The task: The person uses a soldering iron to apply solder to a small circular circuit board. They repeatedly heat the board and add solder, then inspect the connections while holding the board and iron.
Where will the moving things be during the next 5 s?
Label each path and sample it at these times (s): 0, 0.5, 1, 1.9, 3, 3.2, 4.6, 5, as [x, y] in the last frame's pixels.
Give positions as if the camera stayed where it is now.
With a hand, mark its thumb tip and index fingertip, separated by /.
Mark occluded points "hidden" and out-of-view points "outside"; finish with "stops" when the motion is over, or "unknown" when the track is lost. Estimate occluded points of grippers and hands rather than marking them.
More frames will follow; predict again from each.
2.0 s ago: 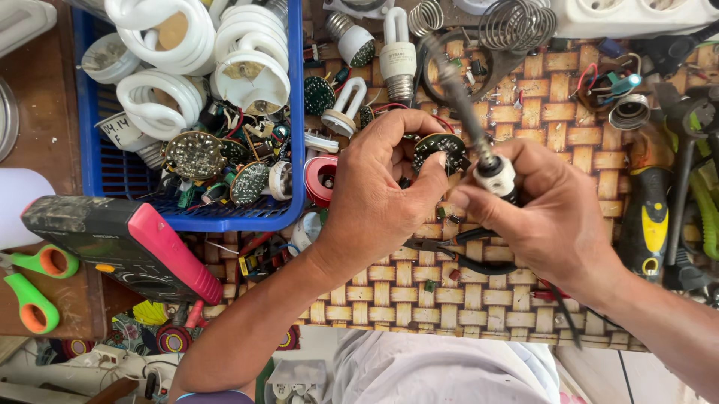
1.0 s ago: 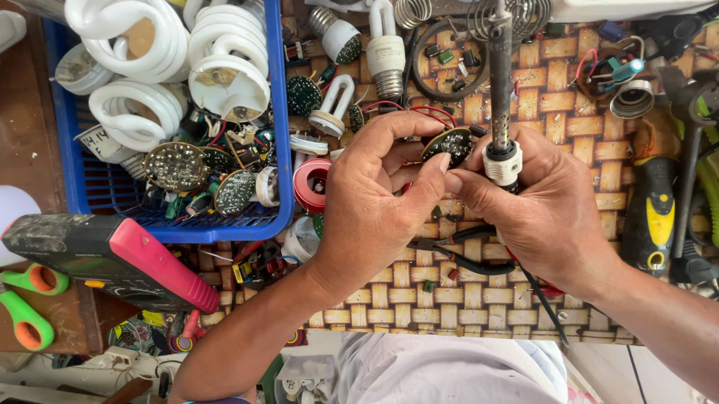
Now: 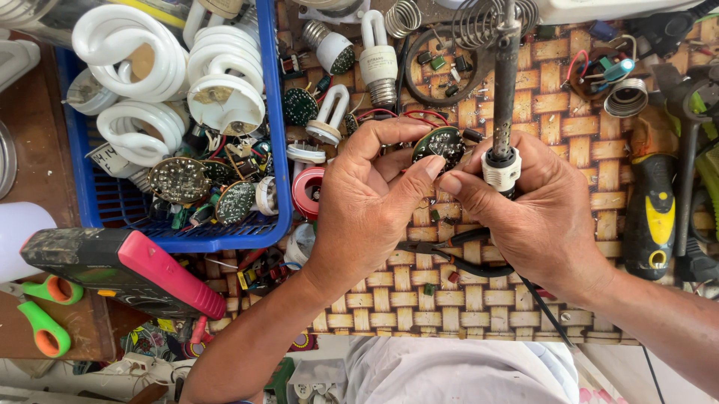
soldering iron with white collar: [501, 169] [497, 168] [506, 160] [579, 166] [569, 162] [568, 164] [485, 160] [485, 163]
small round circuit board with red wires: [439, 148] [439, 150] [424, 149] [412, 138] [412, 138] [411, 139] [432, 140] [432, 147]
left hand: [437, 163]/[424, 136] [437, 165]/[424, 137] [423, 159]/[412, 135] [410, 151]/[402, 125] [414, 150]/[404, 124] [415, 150]/[405, 124] [429, 159]/[416, 130] [428, 160]/[409, 134]
right hand: [443, 180]/[472, 184] [444, 178]/[469, 186] [479, 191]/[474, 167] [547, 182]/[572, 131] [537, 168]/[566, 131] [541, 167]/[567, 132] [441, 180]/[452, 177] [432, 185]/[456, 188]

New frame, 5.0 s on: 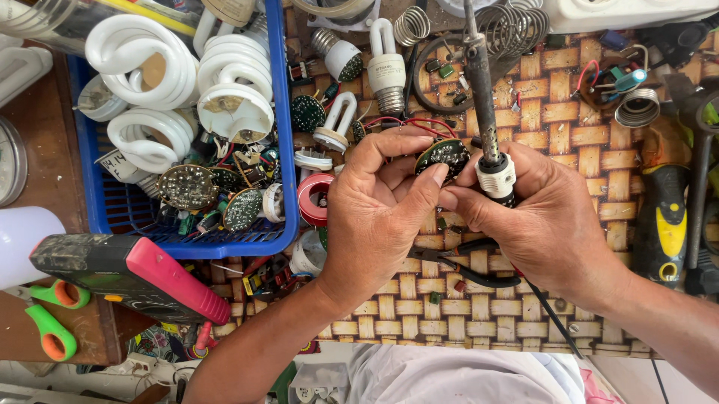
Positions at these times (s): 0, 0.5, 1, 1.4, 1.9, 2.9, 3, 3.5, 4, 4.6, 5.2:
soldering iron with white collar: [495, 176] [549, 159] [610, 182] [599, 182] [599, 182] [590, 188] [590, 188] [583, 186] [592, 187] stops
small round circuit board with red wires: [443, 159] [430, 157] [418, 153] [418, 156] [418, 159] [420, 159] [421, 160] stops
left hand: [439, 173]/[420, 147] [427, 167]/[418, 142] [416, 162]/[410, 141] [417, 166]/[413, 145] [416, 167]/[413, 147] [419, 168]/[419, 146] [419, 168]/[419, 146] [420, 169]/[421, 142] [419, 178]/[423, 141] stops
right hand: [441, 196]/[466, 200] [534, 191]/[511, 152] [587, 204]/[608, 147] [576, 203]/[595, 151] [574, 201]/[593, 151] [570, 199]/[580, 156] [566, 199]/[579, 159] [563, 195]/[576, 158] [570, 198]/[579, 156] [572, 197]/[583, 154] [565, 198]/[581, 161]

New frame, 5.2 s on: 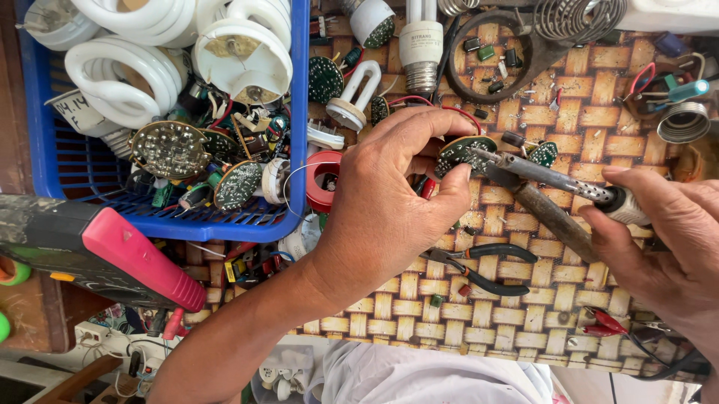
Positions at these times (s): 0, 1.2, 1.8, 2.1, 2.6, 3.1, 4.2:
soldering iron with white collar: [622, 204] [626, 206] [628, 202] [632, 200] [630, 197] [678, 181] [661, 189]
small round circuit board with red wires: [466, 155] [468, 155] [468, 156] [469, 155] [473, 154] [481, 159] [569, 183]
left hand: [452, 173]/[473, 133] [454, 174]/[475, 130] [455, 174]/[475, 134] [455, 171]/[474, 133] [463, 174]/[481, 137] [482, 177]/[483, 138] [577, 222]/[616, 210]
right hand: [591, 212]/[617, 174] [592, 211]/[618, 172] [593, 205]/[623, 163] [598, 203]/[630, 160] [592, 203]/[629, 158] [638, 197]/[670, 139] [598, 208]/[595, 187]

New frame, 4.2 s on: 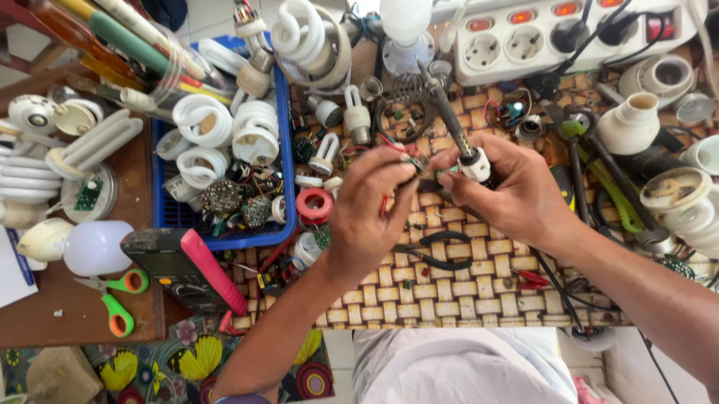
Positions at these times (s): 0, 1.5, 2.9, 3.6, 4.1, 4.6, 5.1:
soldering iron with white collar: [474, 164] [485, 158] [492, 171] [514, 146] [513, 151] [504, 164] [516, 155]
small round circuit board with red wires: [412, 168] [440, 173] [432, 167] [428, 171] [426, 172] [426, 192] [418, 186]
left hand: [418, 186]/[409, 170] [440, 197]/[425, 155] [431, 194]/[424, 154] [425, 191]/[426, 156] [422, 190]/[419, 155] [419, 180]/[421, 158] [408, 178]/[433, 166]
right hand: [448, 182]/[440, 171] [462, 169]/[454, 161] [456, 180]/[462, 177] [479, 149]/[485, 148] [467, 157]/[477, 143] [464, 172]/[475, 167] [479, 161]/[485, 153]

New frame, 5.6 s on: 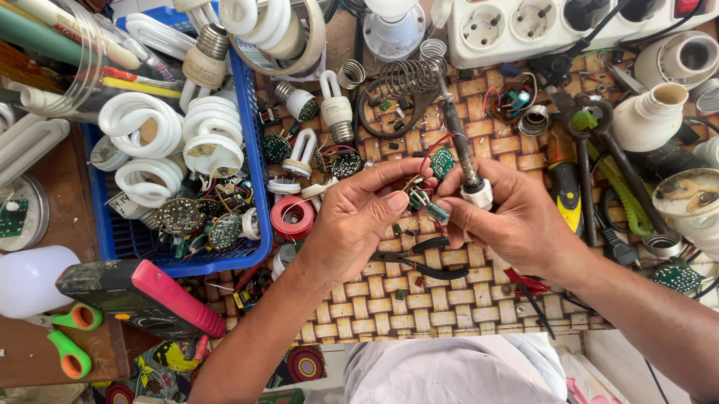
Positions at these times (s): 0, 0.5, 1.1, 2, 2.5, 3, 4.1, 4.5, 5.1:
soldering iron with white collar: [476, 193] [491, 186] [495, 187] [489, 175] [479, 177] [465, 162] [462, 156] stops
small round circuit board with red wires: [418, 198] [414, 191] [401, 196] [353, 190] [319, 173] [328, 172] [383, 187] [391, 196] [393, 196]
left hand: [404, 199]/[422, 164] [416, 210]/[421, 170] [419, 202]/[410, 179] [382, 204]/[368, 173] [353, 179]/[327, 148] [334, 174]/[335, 149] [382, 199]/[379, 170] [389, 205]/[385, 183] [389, 202]/[393, 183]
right hand: [442, 201]/[448, 200] [456, 197]/[446, 186] [460, 196]/[453, 189] [447, 186]/[454, 179] [468, 192]/[458, 140] [452, 180]/[447, 133] [412, 202]/[412, 190] [416, 217]/[420, 205] [413, 218]/[420, 207]

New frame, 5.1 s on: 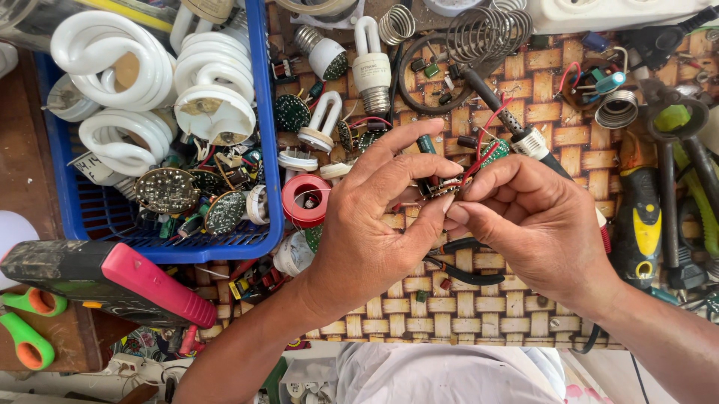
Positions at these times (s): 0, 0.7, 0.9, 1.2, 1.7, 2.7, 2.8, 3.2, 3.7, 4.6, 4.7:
soldering iron with white collar: [529, 144] [529, 144] [529, 144] [529, 144] [529, 144] [529, 144] [529, 144] [529, 143] [593, 173] [598, 202] [597, 202]
small round circuit board with red wires: [443, 186] [446, 188] [441, 191] [432, 193] [434, 198] [433, 207] [429, 206] [417, 192] [400, 179] stops
left hand: [442, 195]/[455, 172] [451, 200]/[451, 171] [445, 199]/[451, 172] [437, 198]/[445, 175] [438, 213]/[456, 189] [440, 216]/[451, 192] [437, 212]/[448, 190] [424, 199]/[435, 174] [405, 183]/[415, 152] [406, 189]/[410, 161] [405, 191]/[409, 163]
right hand: [460, 214]/[470, 201] [457, 221]/[483, 210] [450, 227]/[475, 214] [452, 224]/[463, 215] [460, 202]/[471, 192] [487, 191]/[493, 171] [524, 163]/[530, 154] [538, 176]/[558, 142] [589, 212]/[611, 174] [585, 222]/[624, 187] [587, 220]/[624, 189]

